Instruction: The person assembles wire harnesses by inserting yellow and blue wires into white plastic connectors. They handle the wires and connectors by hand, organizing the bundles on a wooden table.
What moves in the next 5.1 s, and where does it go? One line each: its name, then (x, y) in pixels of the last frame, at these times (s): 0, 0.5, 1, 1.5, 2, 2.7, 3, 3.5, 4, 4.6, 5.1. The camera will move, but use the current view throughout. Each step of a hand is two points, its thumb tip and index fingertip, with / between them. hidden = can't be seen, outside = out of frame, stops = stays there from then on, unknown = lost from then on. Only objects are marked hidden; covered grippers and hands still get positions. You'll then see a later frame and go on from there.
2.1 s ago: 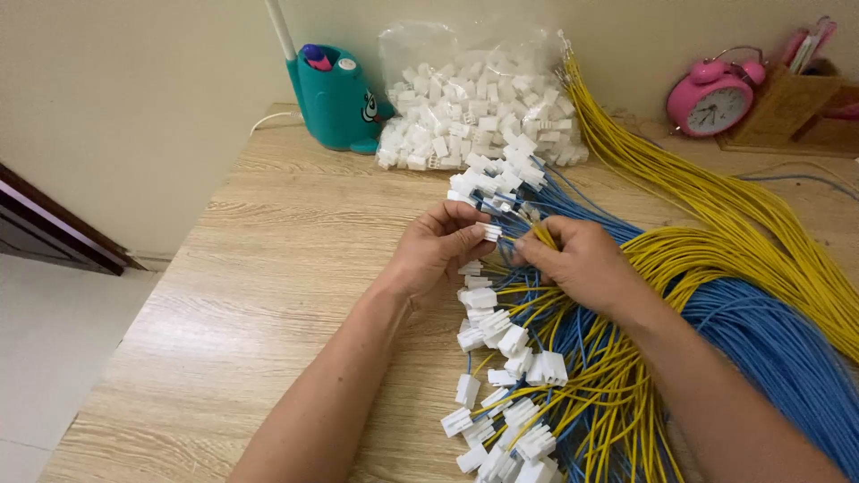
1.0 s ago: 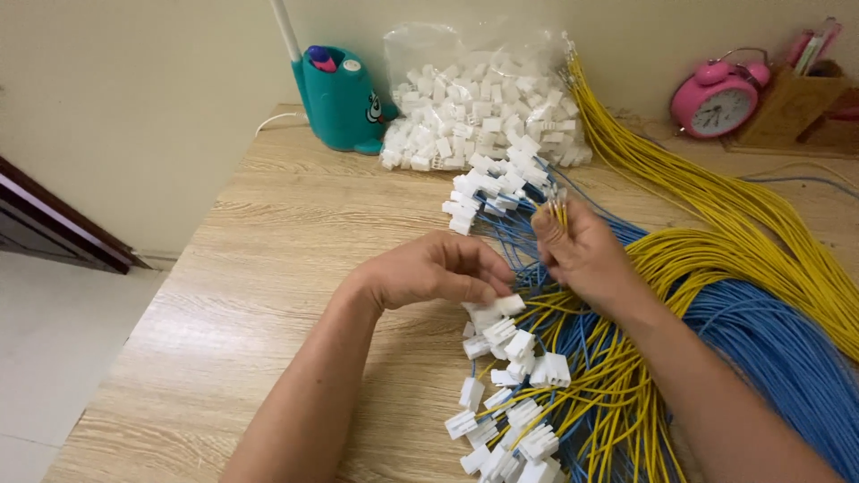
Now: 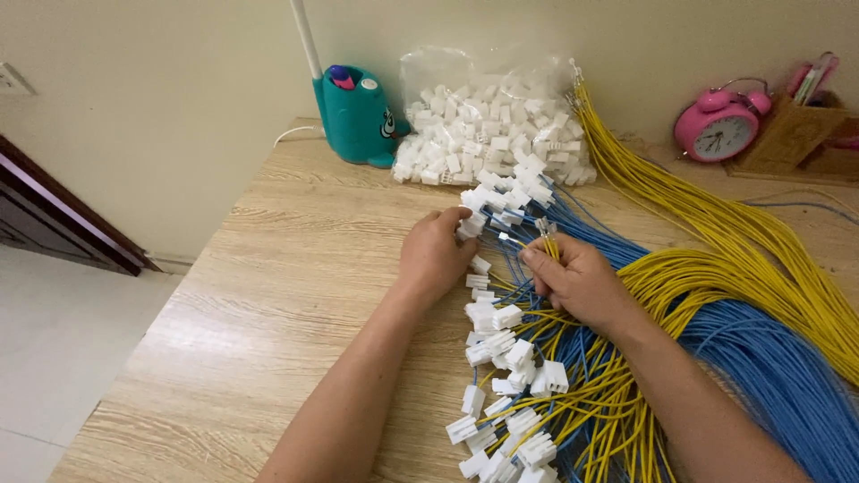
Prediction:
small bunch of yellow wires: (552, 250) (561, 242) (570, 241) (569, 238) (575, 235) (573, 237) (568, 244) (568, 240) (562, 247) (558, 247) (547, 263)
white connector on blue wire: (472, 223) (479, 225) (493, 224) (498, 229) (506, 234) (507, 236) (508, 236) (510, 233) (522, 243) (521, 244) (481, 285)
white connector on blue wire: (466, 232) (469, 241) (474, 251) (477, 257) (482, 262) (483, 264) (483, 261) (487, 258) hidden hidden (470, 249)
left hand: (472, 240)/(466, 214) (484, 237)/(482, 218) (490, 210)/(497, 212) (488, 210)/(502, 216) (498, 212)/(515, 222) (500, 214)/(515, 223) (501, 215)/(513, 222) (503, 213)/(512, 220) (519, 226)/(521, 230) (518, 227)/(518, 236) (488, 216)/(505, 214)
right hand: (530, 250)/(527, 268) (533, 240)/(533, 258) (542, 235)/(538, 249) (543, 238)/(550, 260) (546, 241)/(550, 257) (545, 244)/(552, 260) (538, 243)/(555, 266) (543, 245)/(545, 252) (534, 246)/(546, 258) (539, 250)/(541, 259) (519, 277)/(510, 283)

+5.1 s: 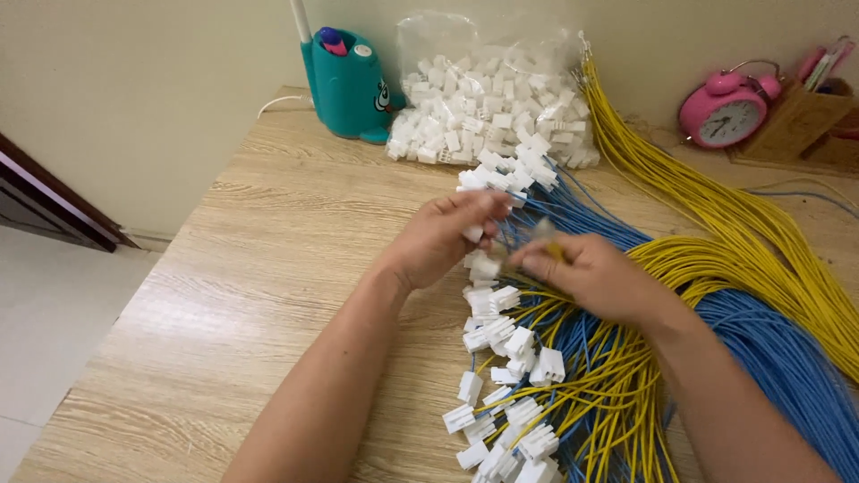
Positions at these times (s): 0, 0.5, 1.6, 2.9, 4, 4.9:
small bunch of yellow wires: (554, 251) (561, 236) (588, 221) (590, 224) (580, 225) (572, 233)
white connector on blue wire: (472, 233) (497, 216) (498, 212) (514, 215) (506, 211) (514, 217)
left hand: (494, 198)/(510, 197) (530, 219)/(532, 202) (498, 198)/(498, 188) (507, 210)/(513, 197) (499, 207)/(494, 197) (514, 219)/(510, 200)
right hand: (525, 265)/(514, 270) (533, 248)/(547, 255) (553, 221)/(552, 234) (553, 226)/(558, 240) (550, 217)/(549, 231) (544, 237)/(547, 250)

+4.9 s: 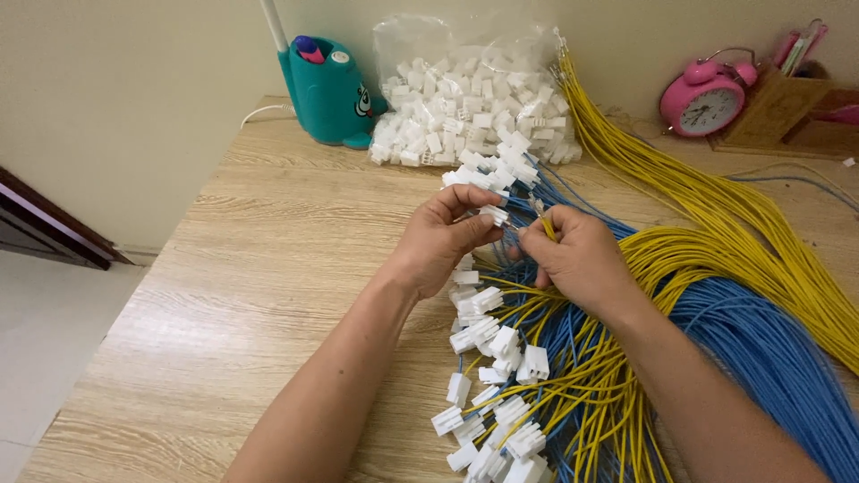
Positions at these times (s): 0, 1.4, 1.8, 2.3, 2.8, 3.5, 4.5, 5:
small bunch of yellow wires: (549, 229) (560, 220) (533, 243) (534, 231) (559, 225) (561, 237) (548, 214) (552, 216)
white connector on blue wire: (493, 216) (485, 267) (469, 284) stops
left hand: (492, 218)/(488, 199) (484, 278)/(508, 253) (508, 234)/(514, 204) (494, 218)/(499, 220) (488, 212)/(494, 220) (449, 207)/(458, 191) (467, 218)/(459, 194) (465, 199)/(470, 189)
right hand: (522, 234)/(526, 247) (527, 227)/(528, 241) (502, 258)/(514, 269) (515, 235)/(513, 238) (549, 187)/(534, 233) (549, 200)/(546, 218) (524, 215)/(523, 226) (530, 212)/(525, 226)

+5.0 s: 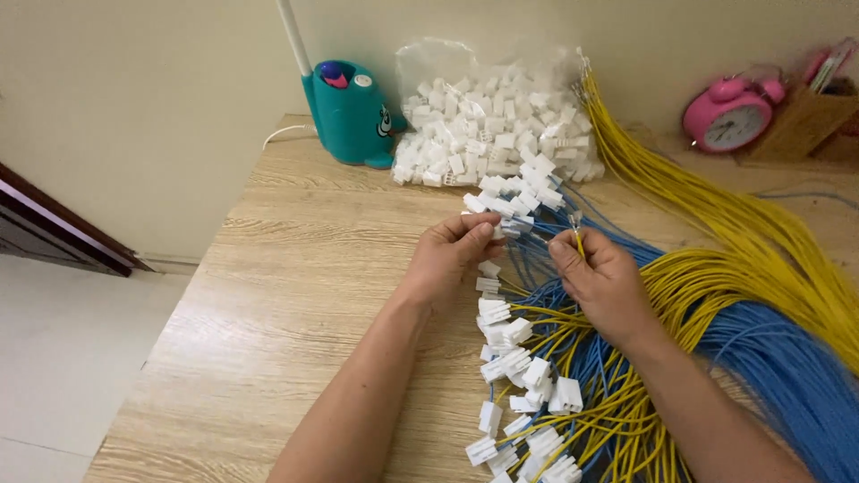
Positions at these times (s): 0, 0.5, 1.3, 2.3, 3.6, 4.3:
small bunch of yellow wires: (580, 246) (577, 246) (557, 256) (562, 256) (548, 256) (565, 249)
white connector on blue wire: (494, 231) (506, 238) (510, 248) (521, 254) (503, 310) (503, 310)
left hand: (490, 226)/(495, 215) (497, 236)/(511, 227) (501, 242)/(513, 230) (515, 244)/(521, 236) (479, 240)/(480, 220) (483, 224)/(482, 225)
right hand: (558, 241)/(552, 254) (555, 236)/(550, 242) (542, 254)/(538, 268) (544, 258)/(538, 264) (537, 259)/(531, 266) (552, 250)/(544, 250)

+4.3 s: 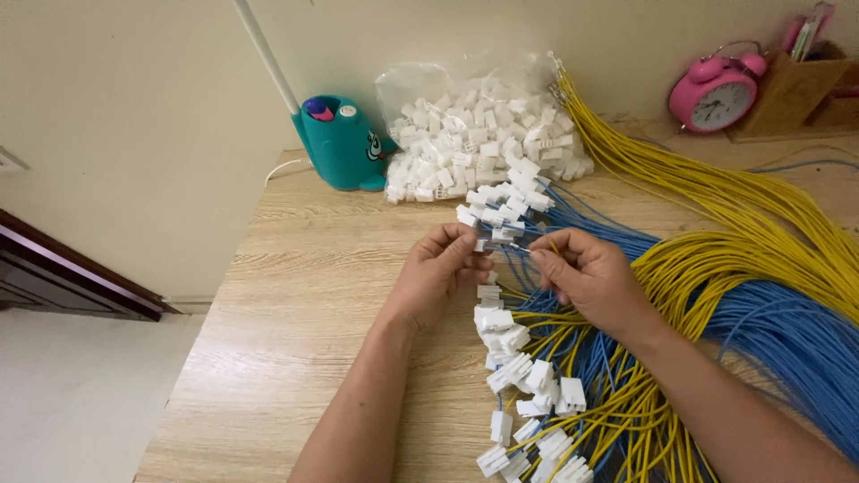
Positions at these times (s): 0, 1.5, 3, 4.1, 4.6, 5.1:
small bunch of yellow wires: (553, 250) (555, 257) (550, 273) (590, 242) (585, 254) (565, 267)
white connector on blue wire: (481, 244) (498, 258) (514, 275) (513, 320) stops
white connector on blue wire: hidden hidden hidden (494, 227) (503, 251) (502, 258)
left hand: (472, 234)/(472, 235) (496, 264)/(502, 248) (511, 278)/(515, 263) (491, 235)/(499, 215) (498, 256)/(503, 237) (498, 261)/(500, 246)
right hand: (541, 252)/(534, 253) (538, 251)/(533, 270) (530, 273)/(537, 285) (569, 225)/(556, 227) (564, 229)/(556, 230) (542, 253)/(539, 258)

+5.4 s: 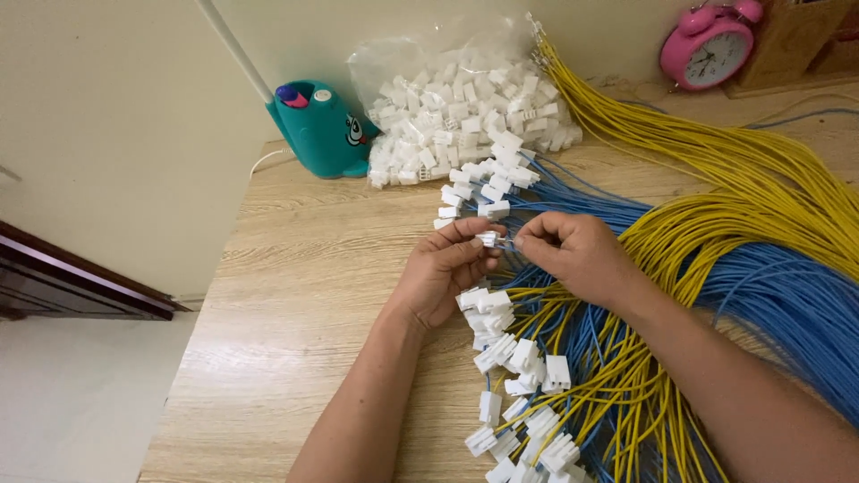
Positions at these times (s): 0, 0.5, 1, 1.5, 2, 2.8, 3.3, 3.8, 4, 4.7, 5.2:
white connector on blue wire: (487, 239) (491, 241) (497, 246) (502, 249) (495, 285) (467, 279) stops
left hand: (483, 243)/(488, 226) (489, 246)/(495, 227) (493, 253)/(499, 231) (495, 250)/(505, 232) (489, 298)/(500, 272) (465, 294)/(492, 274) (524, 321)/(534, 277) (431, 255)/(453, 232) (375, 245)/(400, 222) (402, 261)/(415, 240) (447, 223)/(458, 219)
right hand: (524, 236)/(523, 250) (524, 238)/(529, 253) (523, 239)/(524, 254) (521, 246)/(521, 262) (533, 230)/(528, 227) (692, 412)/(664, 394) (735, 476)/(715, 451) outside/(546, 428) outside/(556, 448) outside/(608, 463) (592, 161)/(596, 81)

